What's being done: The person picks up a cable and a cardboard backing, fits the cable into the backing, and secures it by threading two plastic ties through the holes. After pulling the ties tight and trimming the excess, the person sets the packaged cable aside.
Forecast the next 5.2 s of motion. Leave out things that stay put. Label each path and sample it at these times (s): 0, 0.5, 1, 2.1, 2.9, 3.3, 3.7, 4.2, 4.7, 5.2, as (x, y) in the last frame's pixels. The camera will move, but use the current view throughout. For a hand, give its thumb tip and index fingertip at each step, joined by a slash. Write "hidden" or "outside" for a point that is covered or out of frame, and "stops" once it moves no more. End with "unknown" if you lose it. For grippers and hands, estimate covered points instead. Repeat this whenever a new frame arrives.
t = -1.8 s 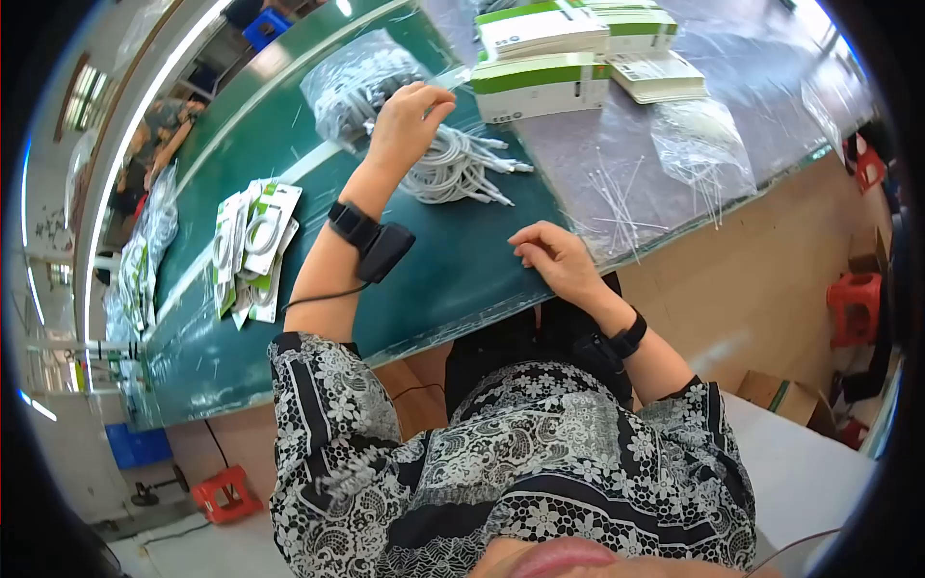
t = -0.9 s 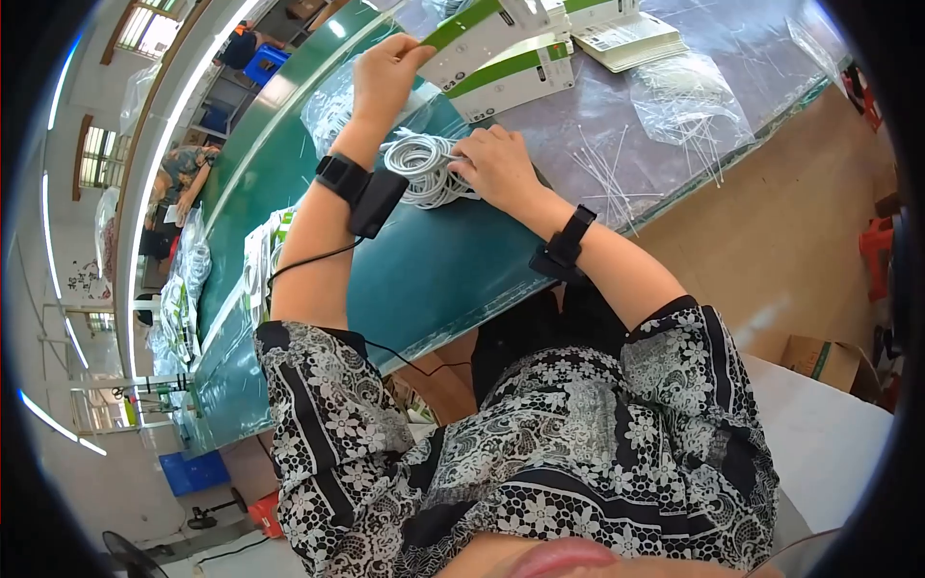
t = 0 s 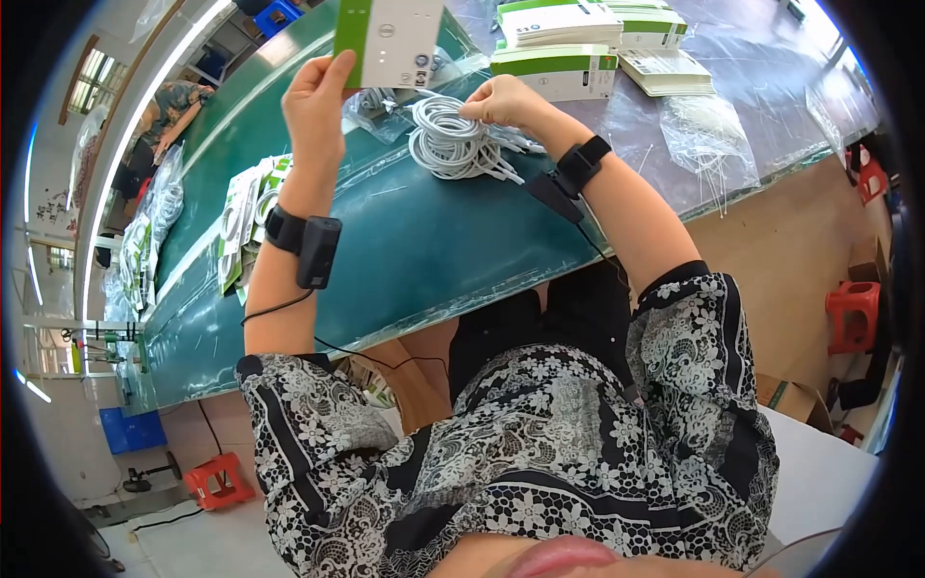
green and white cardboard backing: (390, 32) (385, 105) (538, 197) (584, 224) (592, 249) (601, 271) (585, 248) (584, 247) (582, 249) (575, 234)
coiled white USB cable: (448, 126) (521, 153) (636, 158) (595, 219) (592, 239) (603, 263) (580, 237) stops
left hand: (345, 55)/(349, 59) (317, 161)/(328, 160) (473, 186)/(481, 179) (573, 220)/(576, 205) (574, 240)/(577, 229) (585, 261)/(589, 248) (564, 239)/(566, 227) (570, 242)/(576, 232) (570, 249)/(573, 237) (555, 231)/(557, 219)
right hand: (461, 115)/(471, 118) (548, 133)/(545, 144) (651, 153)/(641, 154) (607, 265)/(606, 238) (627, 226)/(621, 197) (599, 213)/(594, 207) (604, 198)/(605, 182) (590, 233)/(586, 222) (589, 234)/(589, 226) (588, 221)/(589, 212)

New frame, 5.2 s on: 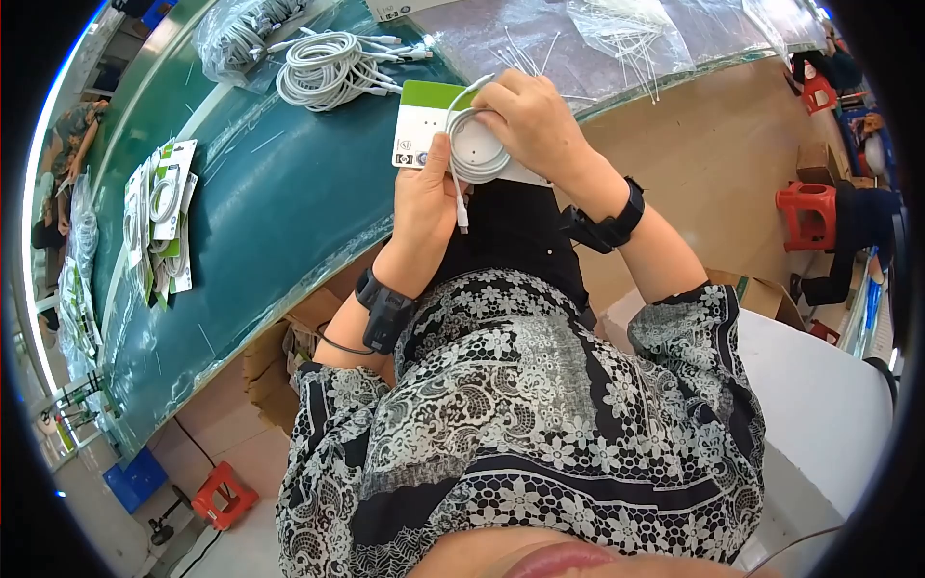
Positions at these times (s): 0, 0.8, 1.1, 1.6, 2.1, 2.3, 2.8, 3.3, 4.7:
green and white cardboard backing: (471, 134) (468, 130) (470, 131) (469, 141) (462, 141) (472, 141) (422, 149) (418, 141) (431, 106)
coiled white USB cable: (478, 143) (467, 124) (465, 121) (460, 121) (461, 125) (466, 123) (416, 130) (403, 125) (410, 90)
left hand: (446, 135)/(449, 122) (441, 143)/(441, 120) (441, 150)/(449, 118) (451, 152)/(450, 125) (452, 150)/(447, 124) (451, 150)/(447, 124) (406, 161)/(397, 140) (394, 148)/(381, 130) (395, 111)/(383, 92)
right hand: (485, 117)/(484, 106) (486, 162)/(470, 153) (491, 159)/(475, 149) (498, 158)/(485, 148) (485, 168)/(477, 154) (482, 170)/(478, 157) (443, 174)/(441, 159) (569, 61)/(569, 55) (560, 67)/(568, 66)

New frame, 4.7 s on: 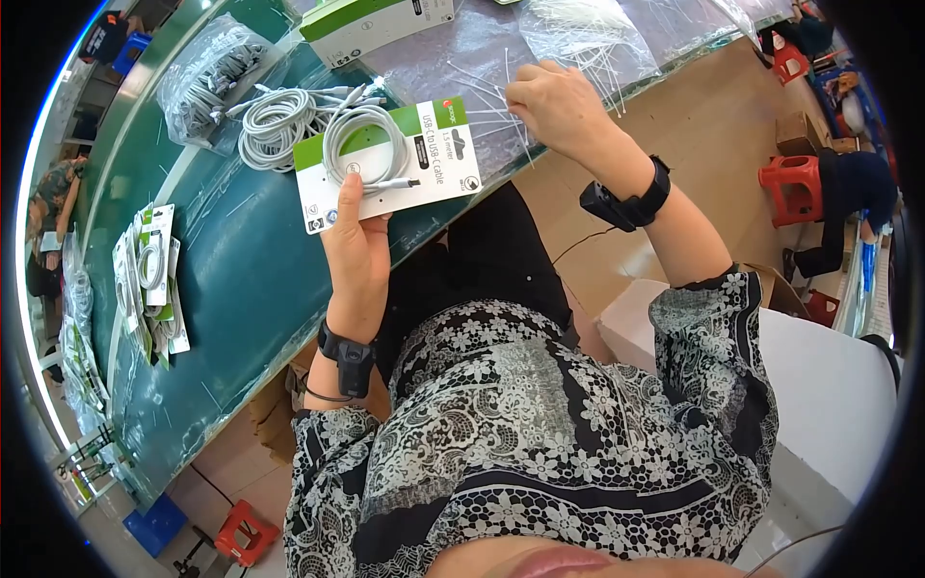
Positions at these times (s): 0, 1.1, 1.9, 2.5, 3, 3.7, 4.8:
green and white cardboard backing: (387, 163) (301, 90) (405, 82) (444, 117) (442, 122) (485, 179) (512, 234)
coiled white USB cable: (364, 149) hidden (354, 88) (418, 101) (441, 106) (519, 165) (618, 286)
thin white plastic tie: hidden (389, 153) (419, 184) (438, 203) (481, 214) hidden hidden
left hand: (352, 176)/(339, 153) (291, 132)/(312, 109) (331, 132)/(362, 96) (407, 134)/(403, 114) (432, 152)/(412, 121) (466, 206)/(455, 177) (466, 257)/(500, 258)
right hand: (515, 99)/(524, 97) (458, 169)/(469, 170) (428, 165)/(422, 147) (463, 170)/(465, 137) (468, 177)/(465, 175) (472, 204)/(483, 180) (505, 268)/(477, 228)

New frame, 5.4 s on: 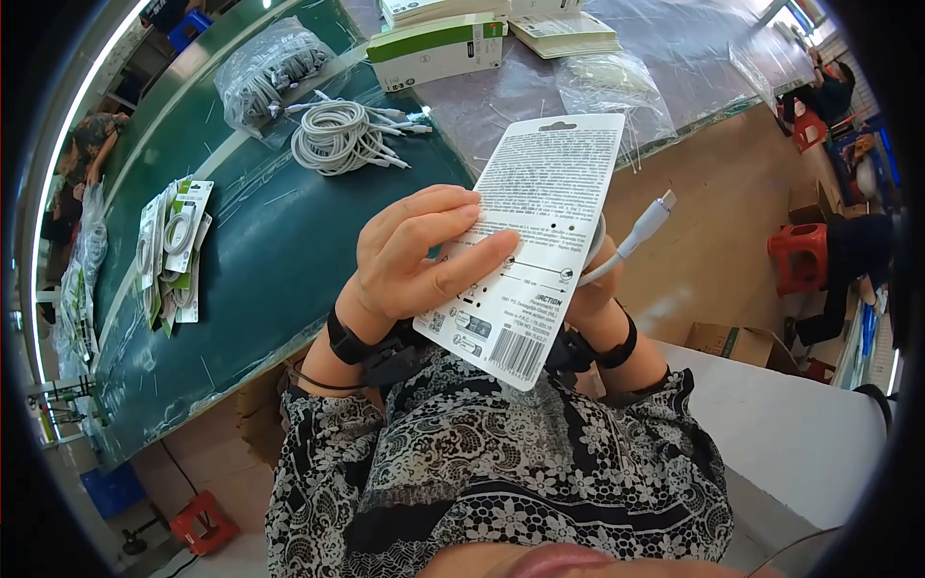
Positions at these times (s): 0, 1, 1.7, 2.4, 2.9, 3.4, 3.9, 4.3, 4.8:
green and white cardboard backing: (523, 246) (464, 145) (461, 135) (453, 129) (449, 134) (451, 139) (471, 152) (471, 154) (474, 165)
coiled white USB cable: (601, 257) (482, 152) (476, 140) (470, 136) (473, 144) (479, 146) (496, 146) (463, 162) (473, 171)
thin white plastic tie: hidden (482, 185) (486, 175) (489, 169) (485, 172) (478, 187) (471, 202) (466, 214) (474, 223)
left hand: (494, 249)/(514, 231) (462, 179)/(436, 149) (461, 174)/(434, 142) (455, 170)/(425, 137) (463, 176)/(426, 143) (465, 176)/(435, 151) (469, 187)/(459, 169) (438, 188)/(437, 159) (450, 205)/(439, 170)
right hand: (516, 259)/(518, 223) (498, 179)/(504, 174) (501, 172)/(511, 164) (509, 182)/(506, 168) (510, 181)/(506, 168) (507, 182)/(505, 170) (499, 179)/(501, 169) (527, 171)/(538, 139) (487, 197)/(501, 152)

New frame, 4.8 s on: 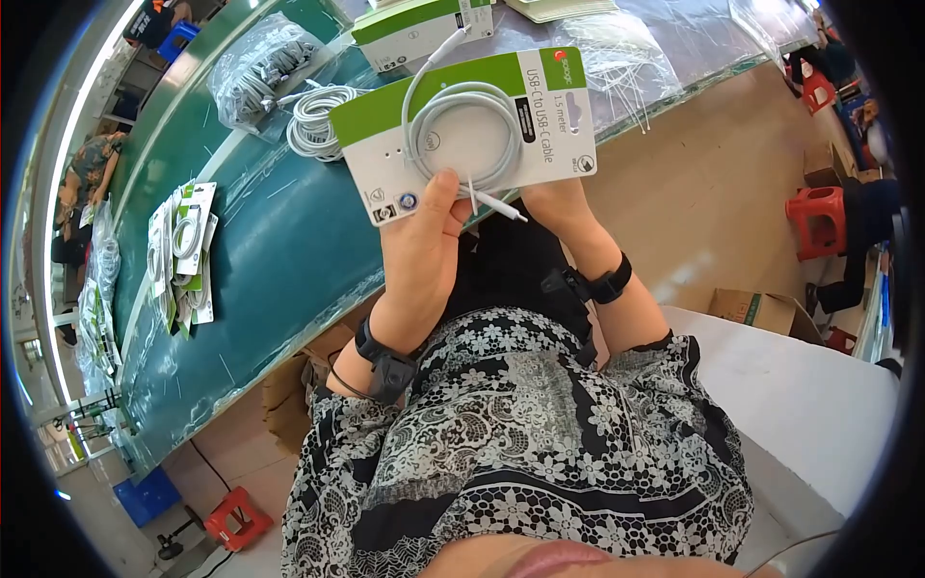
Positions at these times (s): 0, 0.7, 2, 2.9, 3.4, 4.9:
green and white cardboard backing: (465, 133) (485, 148) (452, 151) (443, 155) (435, 134) (454, 147)
coiled white USB cable: (465, 139) (481, 150) (463, 142) (449, 153) (452, 139) (474, 153)
thin white plastic tie: (473, 194) (480, 195) (465, 181) (454, 184) hidden hidden
left hand: (443, 176)/(430, 141) (461, 179)/(458, 148) (443, 173)/(429, 144) (437, 178)/(424, 149) (432, 165)/(424, 142) (435, 176)/(456, 152)
right hand: (486, 166)/(496, 118) (483, 179)/(494, 128) (483, 179)/(501, 113) (484, 180)/(476, 126) (484, 174)/(472, 138) (479, 205)/(468, 176)

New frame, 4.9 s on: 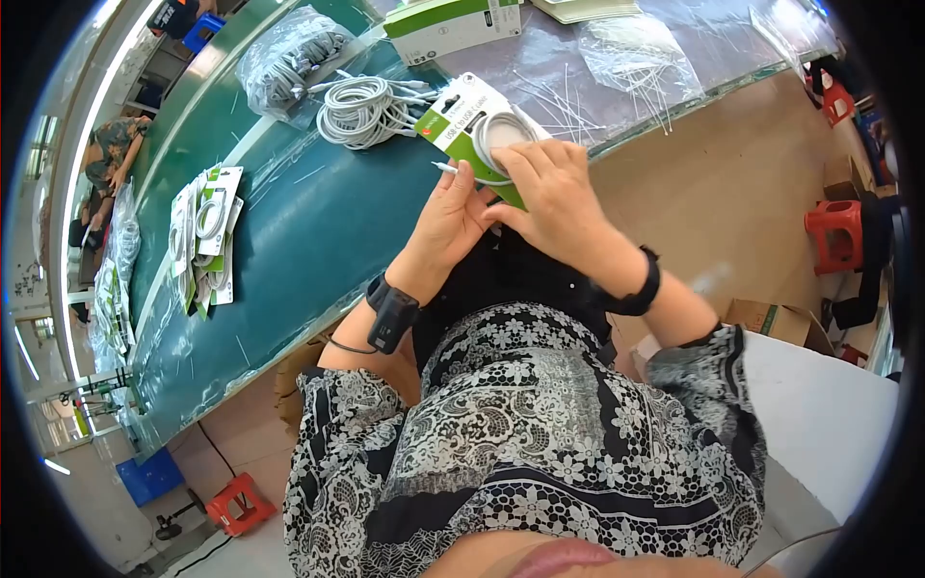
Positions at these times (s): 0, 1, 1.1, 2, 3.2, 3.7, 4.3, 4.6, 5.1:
green and white cardboard backing: (484, 137) (481, 165) (483, 170) (480, 157) (481, 157) (452, 143) (437, 139) (461, 93) (445, 72)
coiled white USB cable: (503, 144) (505, 167) (505, 171) (497, 157) (494, 155) (462, 140) (440, 136) (451, 96) hidden
thin white plastic tie: hidden hidden hidden hidden hidden hidden hidden (554, 88) (479, 125)
left hand: (464, 165)/(485, 143) (478, 190)/(476, 166) (477, 190)/(474, 166) (469, 179)/(468, 154) (461, 174)/(470, 155) (433, 167)/(429, 144) (414, 167)/(409, 146) (420, 131)/(428, 112) (432, 120)/(450, 108)
right hand: (507, 194)/(497, 165) (515, 202)/(499, 180) (514, 202)/(499, 182) (516, 194)/(503, 175) (514, 184)/(503, 165) (597, 108)/(597, 107) (574, 84)/(581, 83) (565, 91)/(564, 87) (521, 131)/(517, 121)

